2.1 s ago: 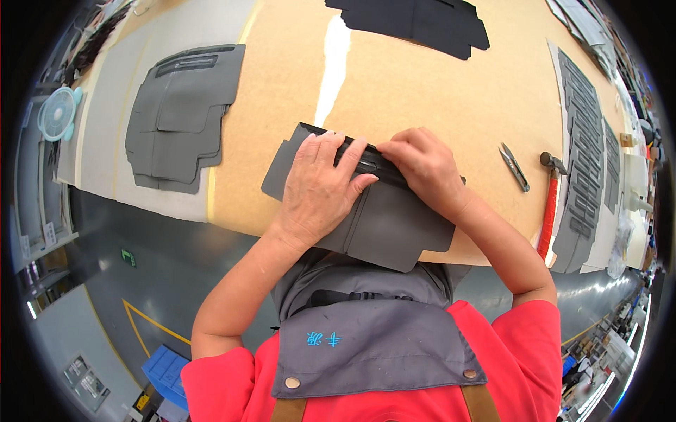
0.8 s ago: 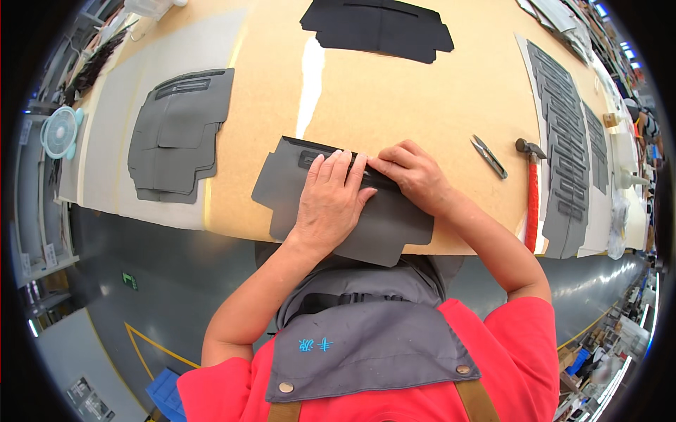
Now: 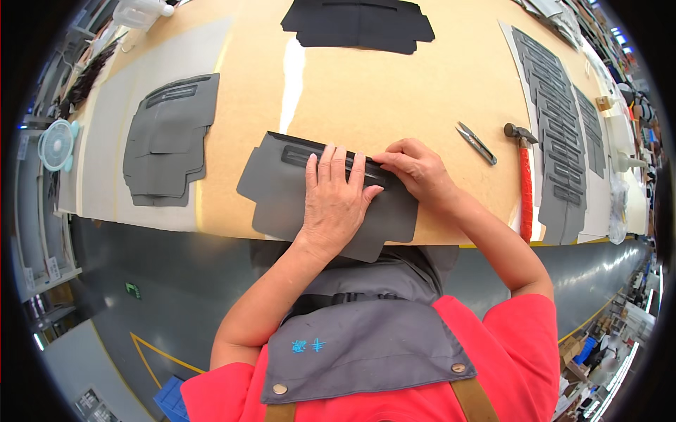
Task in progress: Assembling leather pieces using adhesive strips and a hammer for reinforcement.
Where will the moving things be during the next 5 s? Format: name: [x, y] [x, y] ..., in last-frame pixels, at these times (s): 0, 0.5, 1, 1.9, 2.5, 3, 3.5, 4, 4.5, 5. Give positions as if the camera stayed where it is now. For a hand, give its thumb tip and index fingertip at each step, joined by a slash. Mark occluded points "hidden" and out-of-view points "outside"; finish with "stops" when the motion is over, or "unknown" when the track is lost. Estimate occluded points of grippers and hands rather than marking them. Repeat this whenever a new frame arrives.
gray leather panel with slot: [328, 197] [324, 196] [322, 196] [349, 164] [362, 171] [362, 176] [366, 177] [365, 174] [361, 178] [363, 180]
metal thread snips: [477, 143] [477, 143] [477, 143] [472, 135] [362, 128] [356, 136] [357, 167] [352, 169] [346, 171] [368, 144]
left hand: [375, 188]/[356, 154] [384, 199]/[369, 162] [392, 205]/[384, 170] [299, 153]/[296, 143] [328, 164]/[327, 159] [320, 171]/[326, 171] [324, 175]/[326, 173] [328, 173]/[328, 171] [326, 179]/[324, 175] [324, 173]/[325, 173]
right hand: [391, 174]/[374, 158] [400, 184]/[385, 170] [414, 190]/[399, 174] [473, 143]/[479, 142] [352, 140]/[353, 145] [359, 145]/[353, 141] [367, 180]/[365, 158] [364, 178]/[364, 161] [355, 180]/[355, 168] [349, 146]/[358, 152]

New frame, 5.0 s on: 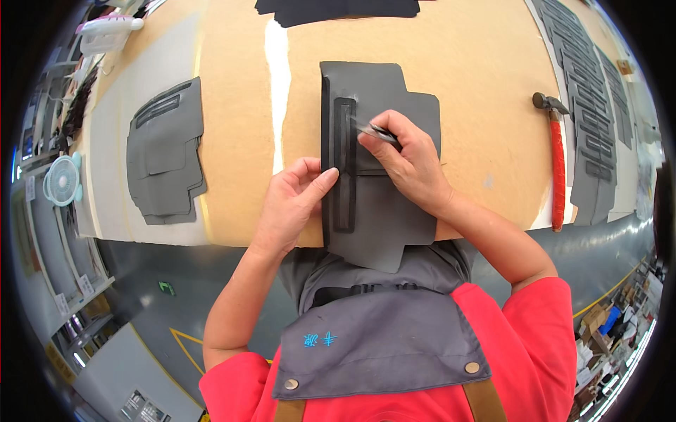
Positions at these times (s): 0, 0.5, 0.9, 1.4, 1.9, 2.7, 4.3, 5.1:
gray leather panel with slot: [378, 171] [377, 169] [384, 166] [385, 157] [374, 145] [367, 142] stops
metal thread snips: [378, 133] [381, 141] [380, 153] [390, 138] [377, 138] [351, 147] stops
left hand: [332, 169]/[334, 167] [332, 170]/[335, 166] [340, 136]/[341, 140] [340, 149]/[343, 151] [321, 135]/[329, 136] [317, 144]/[324, 142] stops
right hand: [356, 137]/[368, 139] [361, 144]/[374, 148] [364, 158]/[376, 157] [369, 152]/[378, 150] [385, 143]/[371, 145] [363, 147]/[361, 162] [359, 149]/[358, 159] [359, 150]/[356, 157]

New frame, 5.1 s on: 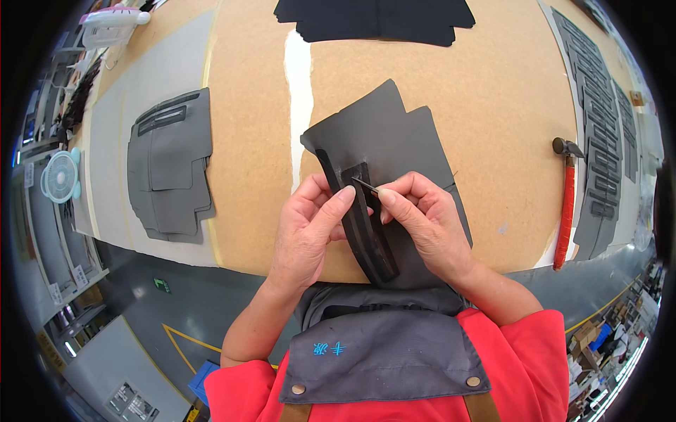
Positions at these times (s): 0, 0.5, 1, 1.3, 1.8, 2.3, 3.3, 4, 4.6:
gray leather panel with slot: [393, 185] [393, 186] [393, 186] [393, 186] [393, 186] [393, 186] [400, 196] [415, 210] [413, 215]
metal thread snips: [373, 190] [375, 191] [373, 191] [373, 191] hidden hidden hidden [405, 265] [402, 268]

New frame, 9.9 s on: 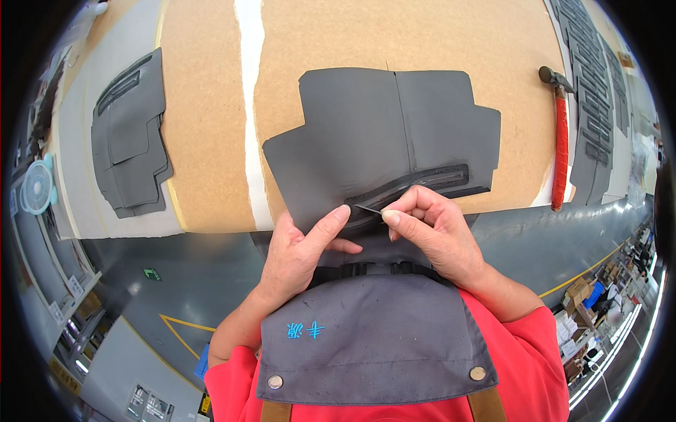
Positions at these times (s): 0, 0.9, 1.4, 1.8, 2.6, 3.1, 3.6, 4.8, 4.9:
gray leather panel with slot: [383, 146] [382, 141] [378, 98] [387, 118] [362, 153] [357, 156] [357, 161] stops
metal thread snips: [377, 212] [380, 223] [388, 202] [308, 87] [397, 91] [379, 110] [370, 109] stops
left hand: [342, 207]/[343, 188] [335, 198]/[336, 180] outside [259, 157]/[239, 135] [330, 123]/[324, 103] [321, 113]/[323, 106] [327, 116]/[329, 111] stops
right hand: [387, 214]/[387, 217] [392, 226]/[394, 218] [384, 204]/[375, 209] [331, 97]/[319, 80] [371, 106]/[382, 106] [385, 104]/[385, 114] [375, 106]/[377, 115] stops

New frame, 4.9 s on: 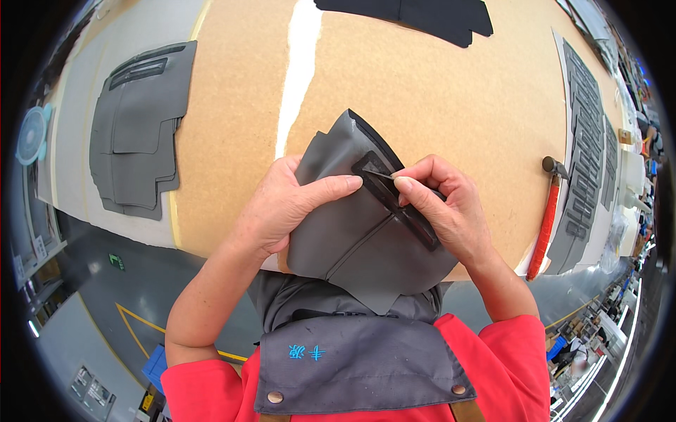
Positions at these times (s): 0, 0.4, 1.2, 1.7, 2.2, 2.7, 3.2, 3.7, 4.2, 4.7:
gray leather panel with slot: [370, 224] [368, 222] [368, 222] [367, 221] [366, 224] [359, 222] [379, 223] [384, 232] stops
metal thread snips: [392, 178] [390, 179] [389, 180] [388, 180] [385, 181] [394, 212] [385, 223] [378, 229] [374, 226] [374, 223]
right hand: [399, 180]/[398, 185] [399, 180]/[398, 184] [397, 181]/[396, 185] [397, 182]/[395, 186] [394, 181]/[394, 185] [398, 217]/[393, 202] [403, 224]/[390, 224] [394, 233]/[385, 237] [388, 228]/[381, 235] [387, 228]/[382, 232]

